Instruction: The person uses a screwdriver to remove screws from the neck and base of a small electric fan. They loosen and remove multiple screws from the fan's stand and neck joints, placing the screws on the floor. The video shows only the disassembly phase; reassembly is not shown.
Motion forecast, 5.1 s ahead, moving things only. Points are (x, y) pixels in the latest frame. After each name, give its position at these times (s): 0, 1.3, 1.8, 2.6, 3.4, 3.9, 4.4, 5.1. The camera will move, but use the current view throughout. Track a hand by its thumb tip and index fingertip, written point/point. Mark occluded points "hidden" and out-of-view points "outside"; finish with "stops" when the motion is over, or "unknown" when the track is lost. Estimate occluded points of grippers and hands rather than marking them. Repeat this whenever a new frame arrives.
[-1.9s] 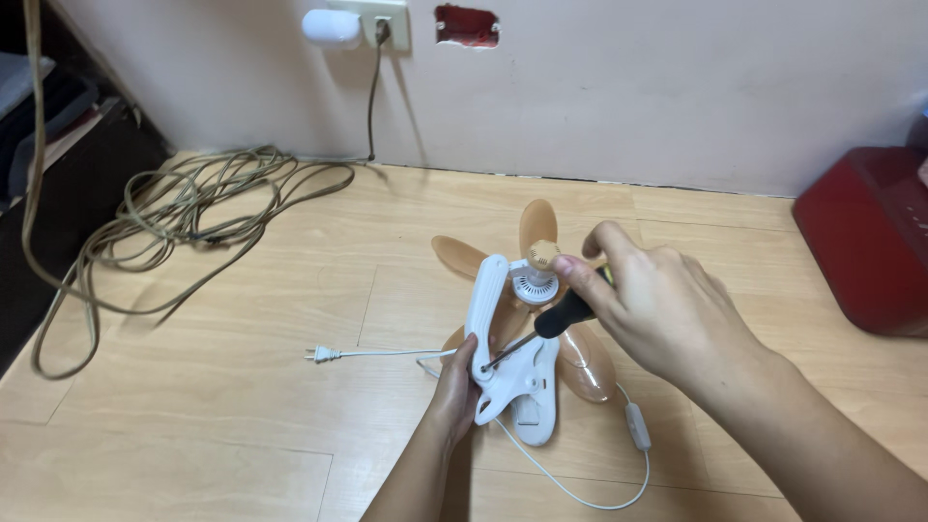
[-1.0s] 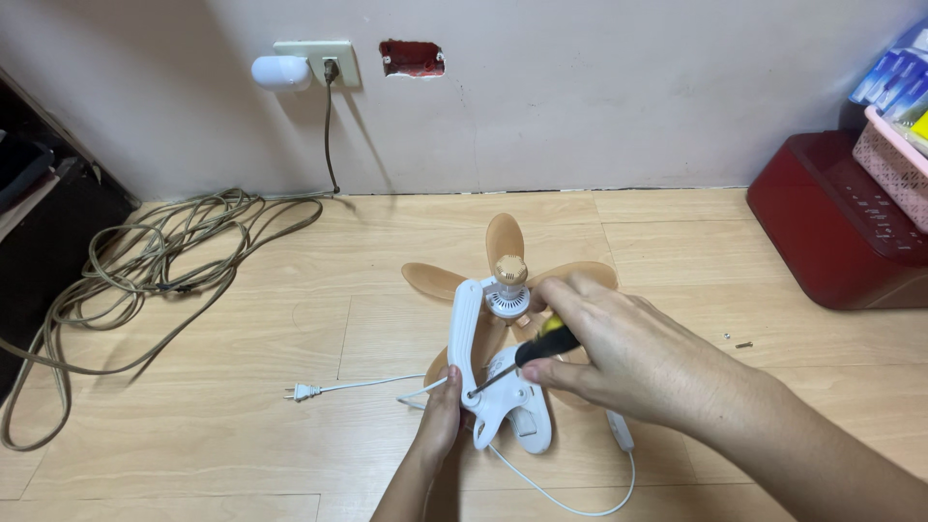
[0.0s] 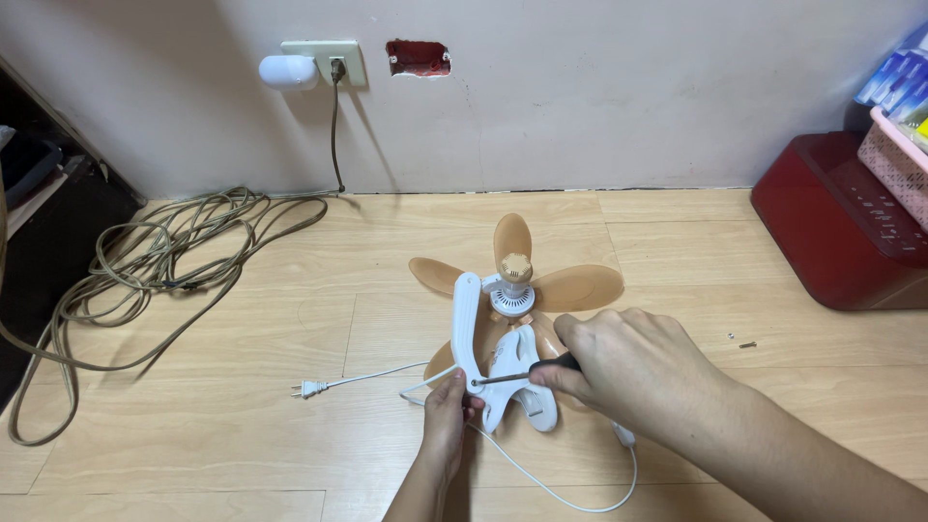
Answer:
small white clip fan with tan blades: (499, 329) (516, 323) (535, 323) (535, 323) (514, 333) (522, 333) (540, 335) (543, 336)
black and yellow screwdriver: (539, 371) (576, 371) (547, 352) (552, 350) (578, 364) (610, 375) (622, 375) (643, 375)
left hand: (459, 370)/(477, 382) (464, 406)/(461, 383) (593, 405)/(598, 409) (544, 441)/(543, 416) (454, 372)/(428, 362) (458, 376)/(433, 369) (481, 380)/(469, 373) (474, 388)/(458, 382)
right hand: (554, 385)/(594, 369) (606, 395)/(602, 375) (574, 366)/(565, 347) (581, 350)/(567, 353) (609, 353)/(607, 372) (643, 390)/(622, 371) (650, 385)/(656, 385) (680, 375)/(670, 362)

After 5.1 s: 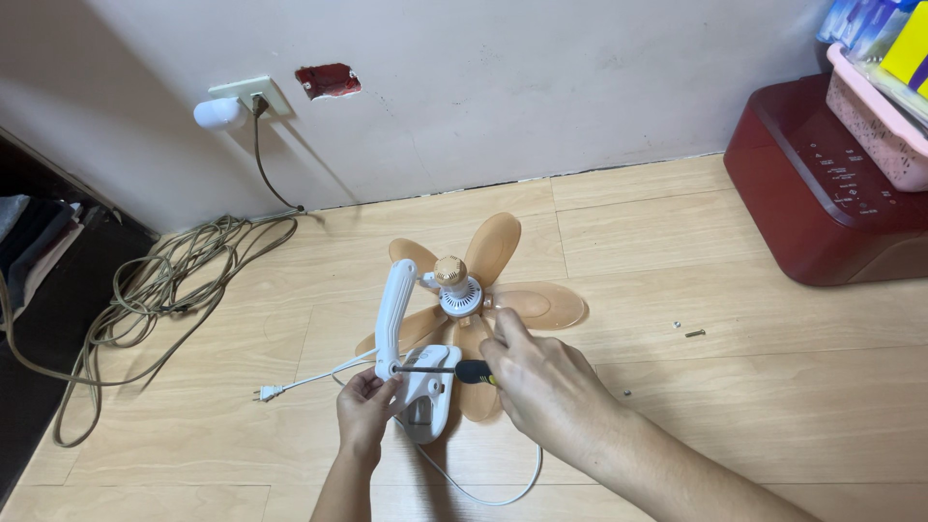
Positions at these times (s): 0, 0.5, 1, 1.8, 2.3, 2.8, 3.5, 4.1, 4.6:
right hand: (499, 370)/(496, 357) (507, 375)/(490, 344) (507, 376)/(492, 356) (490, 364)/(514, 372) (499, 355)/(530, 368) (490, 364)/(517, 370) (497, 378)/(500, 341) (502, 382)/(488, 343) (507, 394)/(504, 343)

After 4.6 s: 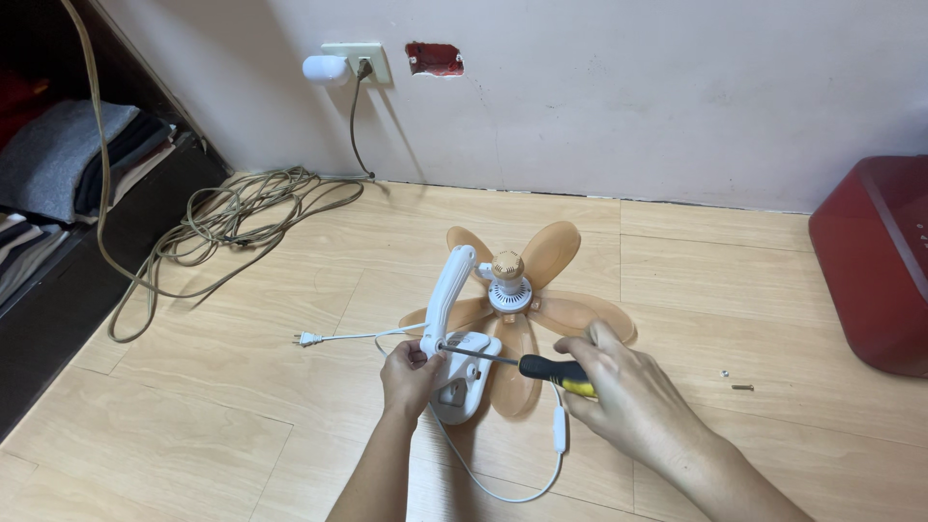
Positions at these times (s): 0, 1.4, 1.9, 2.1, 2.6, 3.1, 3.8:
small white clip fan with tan blades: (484, 323) (483, 320) (486, 321) (485, 321) (486, 320) (482, 321) (509, 313)
black and yellow screwdriver: (526, 365) (537, 353) (553, 349) (551, 364) (551, 353) (595, 352) (652, 407)
left hand: (443, 355)/(429, 350) (447, 360)/(427, 344) (452, 357)/(436, 350) (451, 357)/(436, 349) (447, 357)/(433, 347) (441, 357)/(425, 345) (489, 352)/(482, 326)
right hand: (558, 392)/(560, 343) (572, 352)/(590, 316) (591, 362)/(601, 329) (590, 348)/(611, 357) (586, 374)/(602, 336) (632, 390)/(630, 362) (584, 379)/(569, 365)

